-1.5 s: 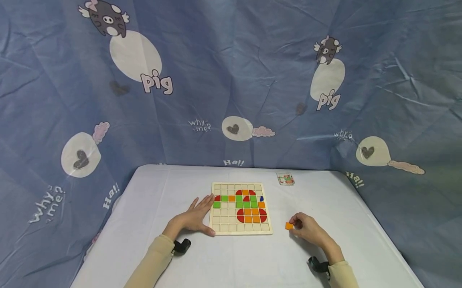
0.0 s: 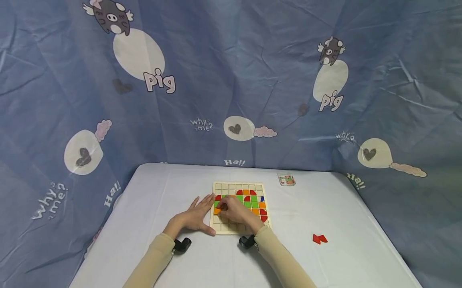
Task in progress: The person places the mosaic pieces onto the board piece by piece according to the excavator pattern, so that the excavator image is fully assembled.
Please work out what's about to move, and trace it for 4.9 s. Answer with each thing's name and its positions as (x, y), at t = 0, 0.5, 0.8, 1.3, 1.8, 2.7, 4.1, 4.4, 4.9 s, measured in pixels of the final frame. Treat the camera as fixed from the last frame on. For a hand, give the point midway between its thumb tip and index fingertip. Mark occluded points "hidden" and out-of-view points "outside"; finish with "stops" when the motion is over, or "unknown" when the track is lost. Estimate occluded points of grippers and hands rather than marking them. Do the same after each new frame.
red quarter-circle mosaic tile: (323, 238) (323, 238) (323, 238) (321, 236) (319, 234) (294, 217) (272, 211) (241, 216) (218, 219)
right hand: (213, 211) (218, 211) (241, 218) (298, 231) (307, 235) (289, 213) (266, 213) (236, 218) (214, 221)

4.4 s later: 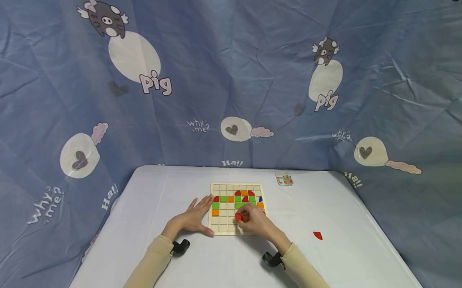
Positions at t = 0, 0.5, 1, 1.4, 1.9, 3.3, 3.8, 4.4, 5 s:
red quarter-circle mosaic tile: (239, 217) (217, 221) stops
red quarter-circle mosaic tile: (318, 235) (318, 235) (318, 235) (318, 235) (318, 235) (319, 231) (311, 226) (277, 219) (230, 221)
right hand: (234, 218) (212, 223) (211, 220) (211, 220) (210, 220) (313, 233) (303, 227) (270, 220) (223, 221)

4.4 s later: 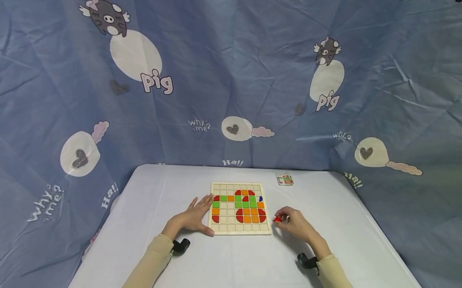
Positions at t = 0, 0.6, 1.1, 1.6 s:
red quarter-circle mosaic tile: (278, 219) (231, 220) (223, 218) (223, 218)
right hand: (271, 221) (223, 221) (216, 219) (217, 219)

